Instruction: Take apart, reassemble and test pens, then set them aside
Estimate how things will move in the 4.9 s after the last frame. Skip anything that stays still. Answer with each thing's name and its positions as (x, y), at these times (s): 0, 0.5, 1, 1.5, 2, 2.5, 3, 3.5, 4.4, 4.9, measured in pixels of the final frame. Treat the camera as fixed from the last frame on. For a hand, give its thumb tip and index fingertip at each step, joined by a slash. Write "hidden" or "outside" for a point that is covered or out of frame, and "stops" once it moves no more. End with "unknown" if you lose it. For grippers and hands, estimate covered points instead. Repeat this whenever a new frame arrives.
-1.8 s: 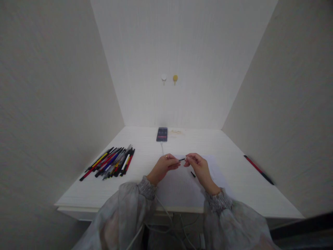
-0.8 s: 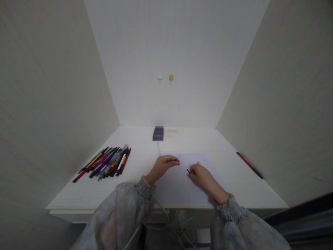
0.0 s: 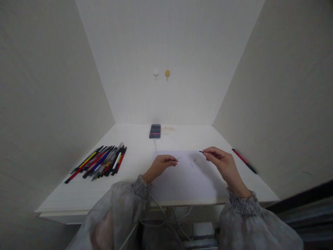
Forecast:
black pen clicker piece: (202, 152) (186, 160) (186, 160) (187, 162) (187, 163) (186, 163) (194, 161) (191, 158) (184, 160) (184, 161)
right hand: (205, 154)/(203, 153) (189, 161)/(189, 160) (189, 161)/(189, 161) (189, 162)/(188, 163) (190, 162)/(189, 164) (190, 162)/(189, 163) (197, 160)/(193, 161) (193, 160)/(193, 158) (185, 161)/(186, 160) (184, 162)/(185, 162)

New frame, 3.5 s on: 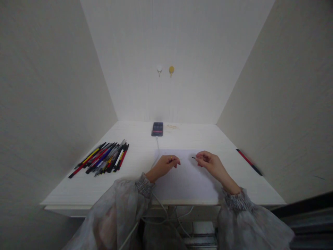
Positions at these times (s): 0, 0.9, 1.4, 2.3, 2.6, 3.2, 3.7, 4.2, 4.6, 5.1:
thin pen ink refill: (174, 161) (175, 161) (175, 161) (172, 159) (172, 158) (172, 158) (168, 156) (172, 158) stops
black pen clicker piece: (195, 158) (188, 160) (187, 160) hidden hidden (185, 156) (179, 157) (185, 156) (183, 157) (184, 159)
clear pen barrel: (201, 163) (201, 163) (201, 163) (201, 163) (199, 159) (184, 153) (174, 153) (178, 156) stops
left hand: (178, 160)/(180, 165) (180, 161)/(182, 165) (180, 161)/(182, 165) (177, 157)/(179, 162) (178, 157)/(179, 162) (179, 158)/(175, 162) (177, 155)/(174, 158) (180, 160)/(181, 159) (181, 160)/(183, 159) (182, 161)/(184, 164)
right hand: (197, 159)/(196, 158) (188, 160)/(189, 159) (188, 161)/(189, 161) (204, 157)/(202, 159) (199, 161)/(201, 163) (186, 158)/(185, 158) (182, 160)/(176, 156) (189, 155)/(185, 154) (188, 158)/(183, 155) (187, 159)/(183, 160)

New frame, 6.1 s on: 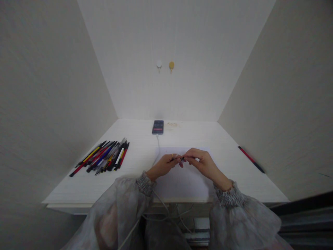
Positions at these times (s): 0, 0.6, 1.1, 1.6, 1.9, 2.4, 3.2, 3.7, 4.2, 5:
black pen clicker piece: (183, 158) (183, 158) (184, 161) (185, 161) (184, 157) (183, 156) (182, 156) (180, 155) (179, 153) (180, 149)
left hand: (182, 159)/(184, 166) (181, 160)/(183, 166) (182, 162)/(184, 163) (183, 163)/(184, 162) (182, 159)/(183, 166) (181, 157)/(184, 165) (181, 159)/(181, 162) (178, 155)/(179, 162) (177, 153)/(177, 161) (176, 152)/(181, 154)
right hand: (186, 158)/(182, 158) (185, 159)/(184, 161) (186, 161)/(185, 162) (188, 163)/(185, 163) (186, 158)/(185, 160) (184, 154)/(184, 156) (184, 156)/(183, 158) (180, 153)/(181, 155) (180, 151)/(179, 153) (184, 145)/(183, 147)

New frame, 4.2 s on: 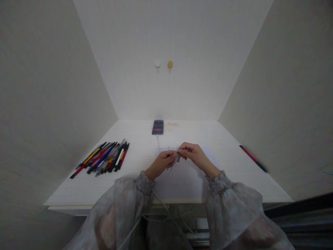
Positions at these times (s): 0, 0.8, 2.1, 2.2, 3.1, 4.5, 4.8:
clear pen barrel: (174, 163) (175, 159) (173, 151) (173, 150) (174, 153) stops
left hand: (177, 153)/(177, 162) (176, 152)/(181, 154) (169, 144)/(170, 146) (169, 144)/(169, 146) (173, 147)/(175, 155) (175, 150)/(176, 153) (176, 151)/(176, 154)
right hand: (179, 151)/(179, 153) (184, 145)/(183, 148) (183, 159)/(183, 159) (183, 160)/(183, 159) (179, 160)/(179, 158) (196, 162)/(196, 158) (196, 159)/(194, 156)

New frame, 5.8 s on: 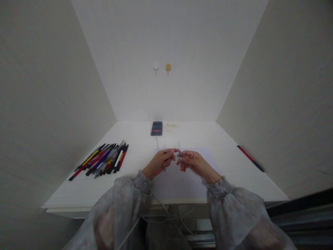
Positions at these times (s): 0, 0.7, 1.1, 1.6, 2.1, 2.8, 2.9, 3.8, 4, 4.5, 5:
small clear pen tip: (194, 158) (194, 158) (194, 158) (194, 157) (184, 160) (182, 158) stops
right hand: (182, 159)/(179, 157) (195, 165)/(194, 161) (197, 166)/(194, 160) (197, 163)/(195, 161) (184, 163)/(186, 162) (184, 160)/(184, 160) (184, 160)/(184, 160) (186, 161)/(182, 162) (185, 163)/(181, 163) (186, 162)/(183, 164) (184, 160)/(184, 163)

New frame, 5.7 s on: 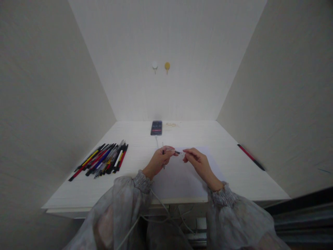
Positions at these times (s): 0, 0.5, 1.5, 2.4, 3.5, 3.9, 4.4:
left hand: (174, 151)/(174, 150) (177, 154)/(179, 156) (175, 154)/(178, 153) (177, 156)/(177, 156) (178, 159)/(178, 158) (178, 158)/(178, 159) (177, 155)/(180, 160)
right hand: (186, 155)/(183, 152) (185, 153)/(182, 149) (199, 153)/(196, 151) (181, 156)/(180, 157) stops

